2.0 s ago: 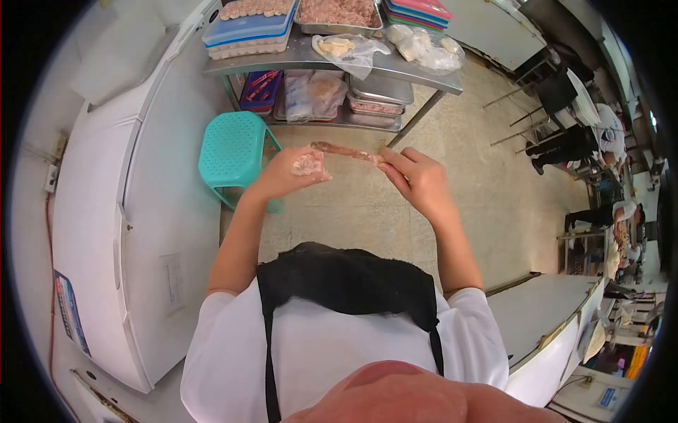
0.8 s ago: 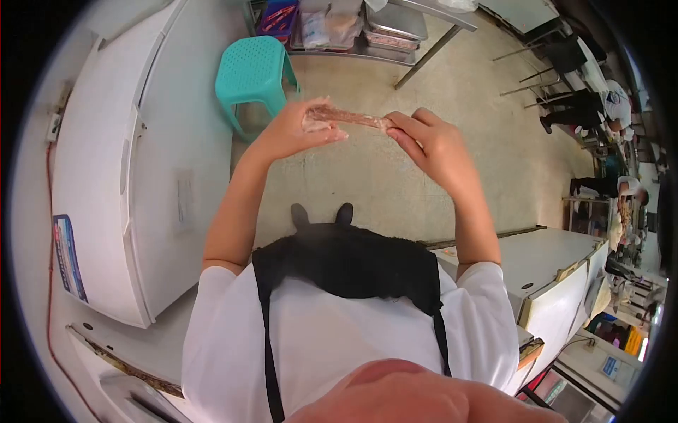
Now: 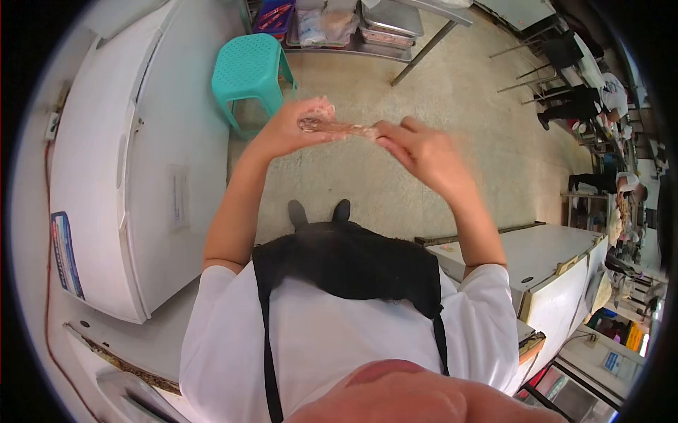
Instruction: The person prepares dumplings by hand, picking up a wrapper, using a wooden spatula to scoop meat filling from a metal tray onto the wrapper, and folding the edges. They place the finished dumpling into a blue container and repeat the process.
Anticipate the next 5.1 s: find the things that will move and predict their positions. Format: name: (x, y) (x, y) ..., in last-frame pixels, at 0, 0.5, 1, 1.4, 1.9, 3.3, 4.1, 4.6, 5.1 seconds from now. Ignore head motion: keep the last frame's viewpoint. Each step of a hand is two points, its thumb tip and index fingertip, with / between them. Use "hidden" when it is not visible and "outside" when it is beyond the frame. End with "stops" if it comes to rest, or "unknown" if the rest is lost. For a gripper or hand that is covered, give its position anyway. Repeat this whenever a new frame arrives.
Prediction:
wooden spatula: (341, 129) (341, 120) (310, 116) (306, 84) (374, 37) outside outside outside outside
meat dumpling in round wrapper: (316, 117) (296, 133) (260, 132) (259, 102) (319, 29) outside stops
left hand: (340, 139)/(330, 119) (316, 152)/(308, 126) (276, 138)/(265, 127) (269, 122)/(266, 97) (326, 38)/(326, 22) outside outside outside outside
right hand: (389, 141)/(386, 126) (380, 140)/(378, 124) (333, 125)/(331, 118) (329, 90)/(327, 83) (400, 35)/(397, 34) outside outside outside outside

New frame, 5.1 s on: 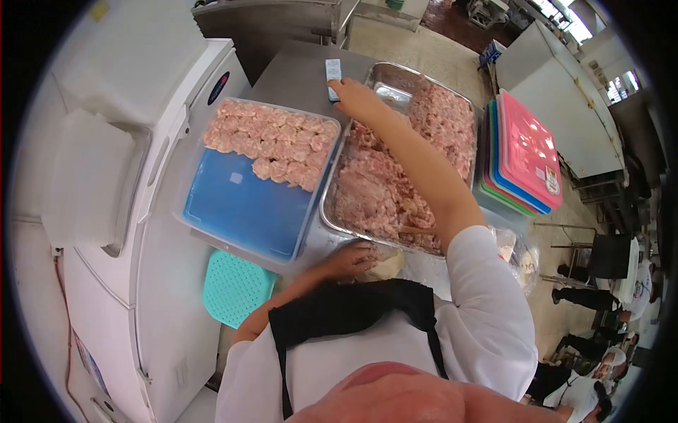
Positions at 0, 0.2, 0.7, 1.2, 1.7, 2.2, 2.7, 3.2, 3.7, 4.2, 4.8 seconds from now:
wooden spatula: (413, 229) (413, 229) (413, 229) (413, 229) (413, 229) (413, 229) (413, 229) (407, 228) (379, 225) (405, 206) (409, 223)
small blue-white paper packet: (334, 77) (334, 71) (357, 66) (470, 173) (478, 189) (479, 183) (490, 200) (485, 206) stops
meat dumpling in round wrapper: hidden hidden hidden hidden hidden hidden hidden hidden (374, 258) (392, 207) (360, 193)
left hand: (372, 267)/(378, 261) (372, 267)/(378, 260) (371, 264)/(378, 258) (376, 262)/(378, 257) (379, 272)/(383, 258) (378, 282)/(386, 265) (380, 282)/(387, 266) (379, 269)/(377, 260) (371, 256)/(377, 246) (358, 191)/(389, 184) (347, 182)/(362, 173)
right hand: (337, 99)/(333, 87) (326, 92)/(324, 85) (388, 72)/(382, 49) (481, 194)/(484, 173) (484, 209)/(492, 184) (476, 208)/(468, 193) (488, 210)/(489, 196) (430, 242)/(430, 233) (392, 237)/(392, 234) (424, 244)/(425, 230) (430, 243)/(427, 248)

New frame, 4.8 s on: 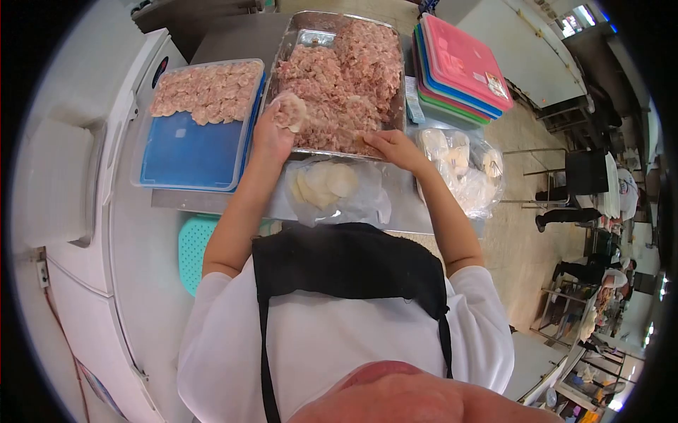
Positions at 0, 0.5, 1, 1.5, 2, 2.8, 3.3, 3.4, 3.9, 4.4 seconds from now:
wooden spatula: (344, 131) (330, 114) (360, 94) (375, 111) (360, 116) (367, 120) (358, 103) (362, 108) (347, 100) (332, 101)
meat dumpling in round wrapper: (288, 111) (293, 108) (320, 97) (328, 105) (330, 112) (318, 115) (318, 110) (317, 112) (314, 105) (301, 101)
left hand: (273, 102)/(286, 94) (266, 86)/(300, 88) (316, 115)/(315, 79) (321, 121)/(325, 67) (330, 130)/(347, 98) (326, 129)/(331, 100) (323, 126)/(323, 98) (332, 129)/(334, 99) (325, 122)/(321, 92) (313, 120)/(313, 99)
right hand: (366, 140)/(368, 150) (365, 133)/(363, 122) (388, 114)/(380, 119) (408, 125)/(401, 125) (401, 137)/(398, 123) (397, 134)/(390, 127) (397, 122)/(395, 111) (403, 126)/(398, 115) (387, 116)/(385, 103) (378, 112)/(379, 100)

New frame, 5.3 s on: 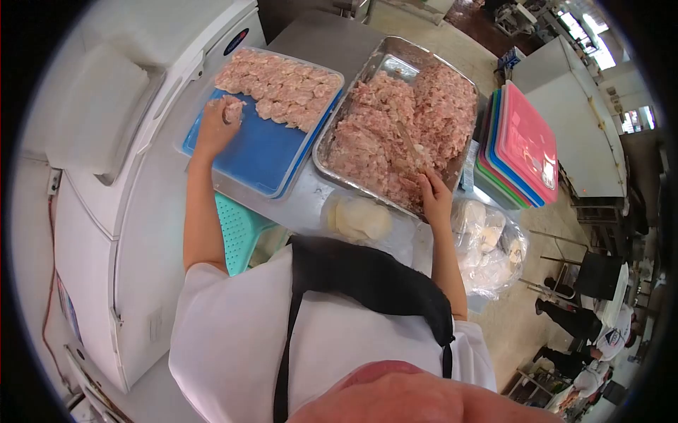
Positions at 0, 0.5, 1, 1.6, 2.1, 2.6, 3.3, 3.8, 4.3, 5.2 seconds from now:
wooden spatula: (411, 146) (411, 149) (415, 169) (402, 193) (410, 185) (399, 190) (402, 199) (433, 172) (399, 161) (399, 170)
meat dumpling in round wrapper: (233, 108) (249, 103) stops
meat dumpling in round wrapper: hidden hidden hidden hidden (345, 185) (335, 142) (365, 202) (368, 139) (360, 141) (377, 146)
left hand: (239, 118)/(233, 98) (254, 111)/(242, 84) (266, 116)/(264, 93) (376, 232)/(381, 225) (336, 175)/(345, 177) (330, 138)/(334, 125) (364, 208)/(373, 205) (355, 122)/(374, 121) (334, 111)/(374, 119) (380, 175)/(391, 138)
right hand: (421, 178)/(422, 170) (422, 178)/(424, 172) (439, 186)/(437, 180) (420, 205)/(425, 206) (424, 194)/(429, 197) (416, 199)/(417, 207) (418, 208)/(424, 211) (442, 192)/(429, 197) (422, 196)/(427, 183) (426, 204)/(423, 190)

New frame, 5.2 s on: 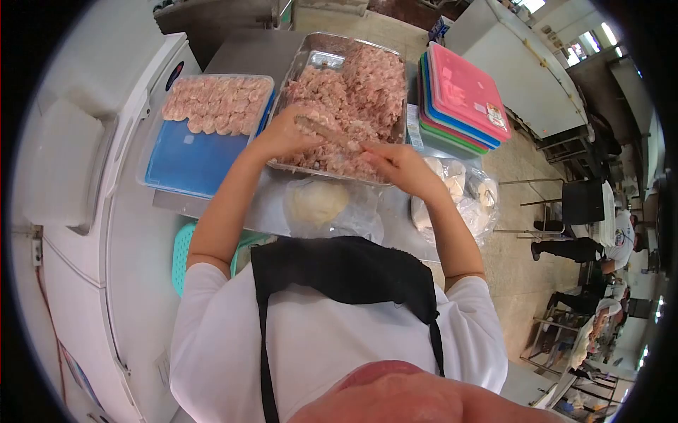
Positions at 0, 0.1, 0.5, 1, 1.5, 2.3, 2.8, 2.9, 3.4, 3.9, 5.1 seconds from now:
wooden spatula: (334, 136) (335, 144) (354, 145) (361, 136) (362, 145) (257, 133) (316, 153) (315, 153) (325, 163) (377, 167) (364, 171)
meat dumpling in round wrapper: (309, 124) (312, 130) (304, 127) (330, 131) (328, 136) (213, 133) (174, 126) (179, 124) (189, 121) hidden hidden
left hand: (319, 147)/(321, 114) (315, 147)/(318, 120) (319, 139)/(313, 125) (341, 145)/(337, 119) (345, 161)/(346, 124) (225, 147)/(221, 124) (178, 135)/(171, 114) (183, 134)/(172, 111) (186, 129)/(178, 104) (171, 113)/(170, 99) (311, 193)/(310, 188)
right hand: (367, 159)/(363, 149) (361, 162)/(358, 150) (373, 153)/(370, 143) (391, 153)/(388, 139) (392, 163)/(387, 150) (287, 155)/(292, 144) (322, 178)/(323, 171) (321, 179)/(323, 171) (335, 186)/(339, 179) (396, 170)/(399, 171) (371, 174)/(379, 180)

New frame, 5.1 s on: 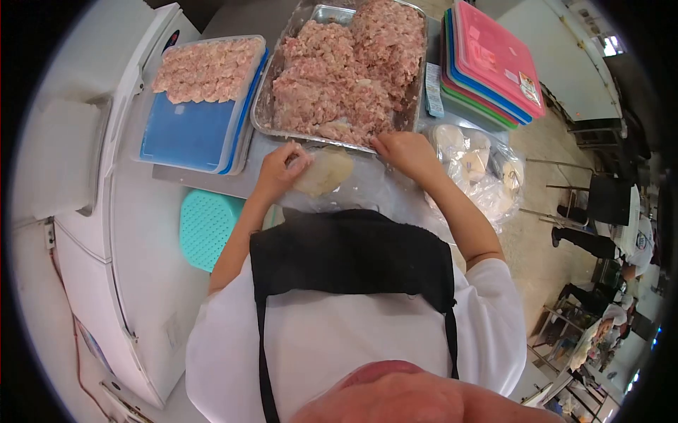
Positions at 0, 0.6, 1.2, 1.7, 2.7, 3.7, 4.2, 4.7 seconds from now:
wooden spatula: (368, 137) (357, 87) (336, 109) (320, 99) (365, 101) (361, 109) (334, 93) (382, 95)
meat dumpling in round wrapper: (303, 159) (302, 117) (296, 89) (287, 80) (332, 89) (311, 97) (310, 83) (310, 85)
left hand: (306, 162)/(307, 155) (292, 120)/(298, 100) (257, 64)/(304, 61) (257, 53)/(290, 53) (338, 107)/(336, 72) (320, 122)/(332, 64) (325, 104)/(321, 81) (315, 104)/(308, 73)
right hand: (375, 142)/(386, 148) (375, 108)/(367, 111) (366, 134)/(372, 124) (357, 120)/(360, 100) (398, 126)/(393, 110) (388, 137)/(385, 125) (368, 123)/(369, 106) (406, 112)/(407, 105)

